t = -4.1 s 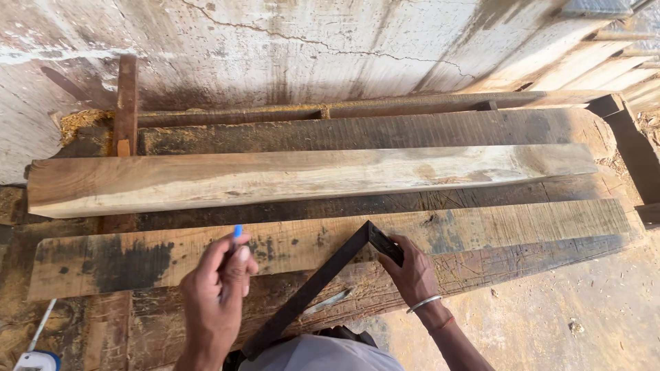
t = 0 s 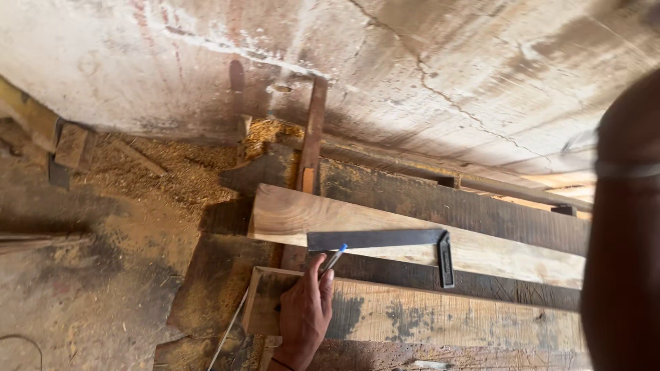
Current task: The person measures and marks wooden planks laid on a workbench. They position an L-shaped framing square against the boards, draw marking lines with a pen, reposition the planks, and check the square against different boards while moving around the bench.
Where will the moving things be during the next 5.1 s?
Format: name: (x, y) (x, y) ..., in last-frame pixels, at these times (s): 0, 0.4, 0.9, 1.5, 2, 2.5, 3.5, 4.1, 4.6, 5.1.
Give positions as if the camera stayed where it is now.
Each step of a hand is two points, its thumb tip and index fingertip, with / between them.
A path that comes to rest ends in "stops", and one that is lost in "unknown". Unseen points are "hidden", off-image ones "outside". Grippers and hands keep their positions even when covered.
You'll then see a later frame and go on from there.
blue-capped pen: (332, 261) (404, 250) (474, 236) (462, 239) hidden hidden hidden hidden hidden hidden
dark notched wooden template stick: hidden outside outside outside outside (611, 351) (599, 343) (603, 347) (608, 345) (611, 344)
wooden plank with black stains: (454, 322) (535, 320) stops
left hand: (328, 275)/(322, 258) (388, 259)/(390, 245) (459, 236)/(461, 230) (486, 268)/(489, 254) (628, 360)/(648, 363) (601, 325)/(605, 324) (595, 328)/(596, 324) (600, 323)/(599, 322) (602, 320)/(604, 318) (613, 320)/(608, 320)

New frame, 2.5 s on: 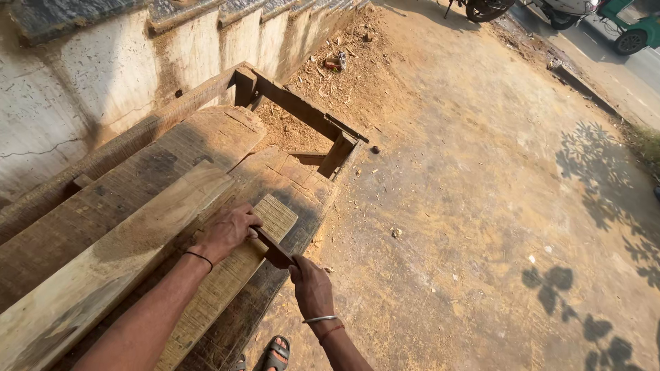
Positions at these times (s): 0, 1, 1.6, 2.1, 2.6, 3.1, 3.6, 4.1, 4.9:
dark notched wooden template stick: (274, 248) (276, 242) (274, 247) (286, 230) (278, 234) (277, 232) (279, 222) (299, 196) (281, 218)
left hand: (253, 231)/(258, 223) (261, 234)/(261, 226) (252, 230)/(252, 228) (263, 214)/(263, 210) (259, 210)/(260, 213) (258, 203)/(261, 207) (265, 195)/(265, 197) (281, 186)/(279, 180) (265, 205)/(262, 199)
right hand: (290, 263)/(293, 255) (291, 258)/(295, 253) (291, 267)/(296, 263) (300, 248)/(303, 244) (295, 248)/(298, 245) (298, 243)/(300, 239) (298, 233)/(301, 226) (316, 211)/(318, 205) (300, 230)/(303, 221)

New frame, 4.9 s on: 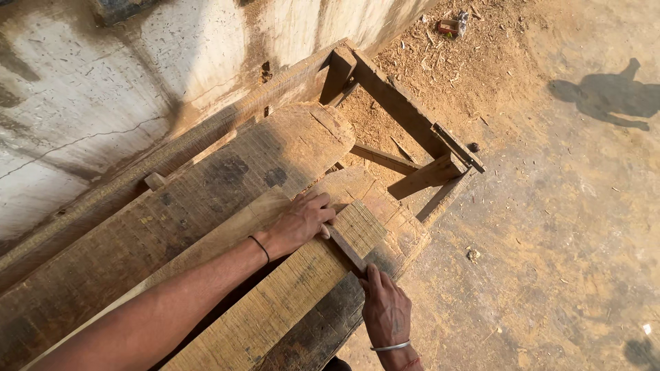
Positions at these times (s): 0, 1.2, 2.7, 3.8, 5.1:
dark notched wooden template stick: (348, 251) (394, 219) outside outside outside
wooden plank with black stains: (266, 304) (266, 304) (266, 304) outside outside
left hand: (333, 230)/(331, 220) (376, 193)/(370, 192) outside outside outside
right hand: (367, 275)/(373, 263) (408, 242)/(412, 235) outside outside outside

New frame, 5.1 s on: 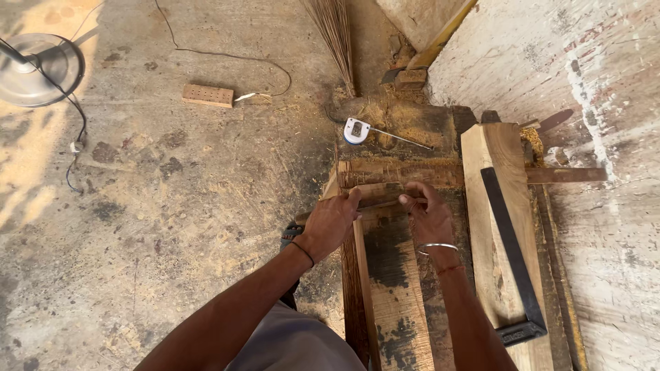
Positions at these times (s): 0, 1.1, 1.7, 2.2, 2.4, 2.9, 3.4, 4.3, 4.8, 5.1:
blue-capped pen: hidden hidden hidden hidden hidden hidden hidden outside (455, 293) (424, 262)
dark notched wooden template stick: (361, 206) (356, 230) (355, 186) (355, 184) (353, 191) (357, 226) (356, 222) (343, 211) (357, 221) (358, 227)
left hand: (360, 216)/(353, 203) (340, 232)/(340, 228) (336, 196)/(334, 196) (331, 186)/(334, 184) (336, 200)/(333, 198) (338, 227)/(339, 223) (335, 223)/(337, 217) (343, 236)/(336, 212) (358, 216)/(346, 206) (360, 241)/(358, 193)
right hand: (401, 198)/(408, 189) (405, 221)/(406, 214) (400, 187)/(401, 182) (394, 175)/(395, 169) (403, 186)/(404, 178) (408, 220)/(408, 213) (405, 213)/(404, 207) outside (442, 307)/(444, 300) (391, 281)/(404, 260)

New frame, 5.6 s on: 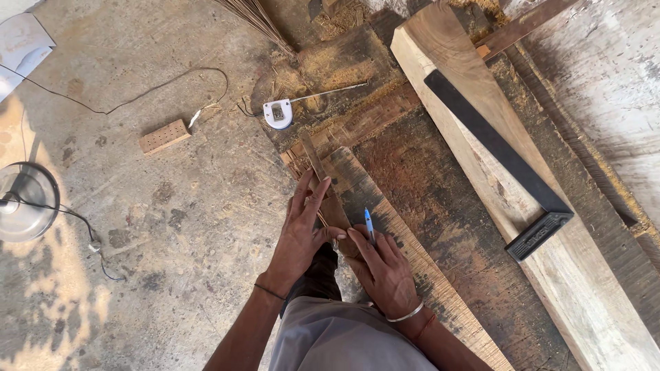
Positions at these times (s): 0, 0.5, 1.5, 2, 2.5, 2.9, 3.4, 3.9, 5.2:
blue-capped pen: (371, 235) (369, 240) (372, 237) (373, 236) (372, 234) (373, 233) (396, 222) (381, 224) (354, 182)
right hand: (347, 263)/(352, 228) (348, 262)/(352, 232) (349, 260)/(354, 230) (350, 259)/(354, 230) (351, 256)/(354, 229) (351, 256)/(353, 228) (355, 264)/(369, 214) (361, 261)/(359, 226) (346, 185)/(342, 173)

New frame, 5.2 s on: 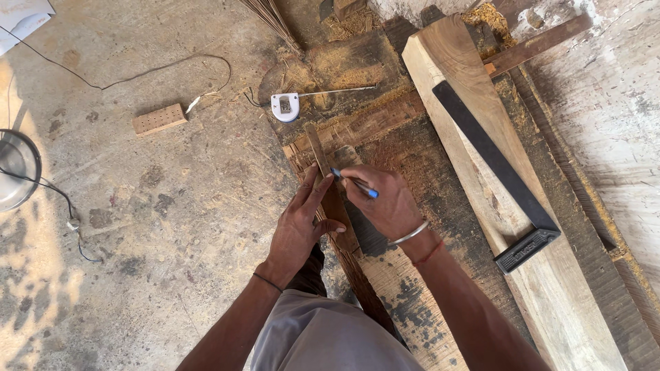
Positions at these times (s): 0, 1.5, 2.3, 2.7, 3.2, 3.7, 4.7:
blue-capped pen: (355, 182) (361, 189) (353, 238) (384, 226) (383, 231) stops
dark notched wooden template stick: (334, 201) (333, 205) (332, 203) (350, 200) (346, 202) stops
left hand: (344, 229)/(330, 175) (344, 229)/(328, 175) (342, 229)/(326, 175) (362, 221)/(338, 178) (360, 223)/(337, 184) (357, 223)/(336, 182) (354, 224)/(338, 183)
right hand: (347, 184)/(344, 172) (349, 192)/(347, 188) (344, 257)/(357, 226) (386, 242)/(386, 215) (384, 247)/(385, 220) stops

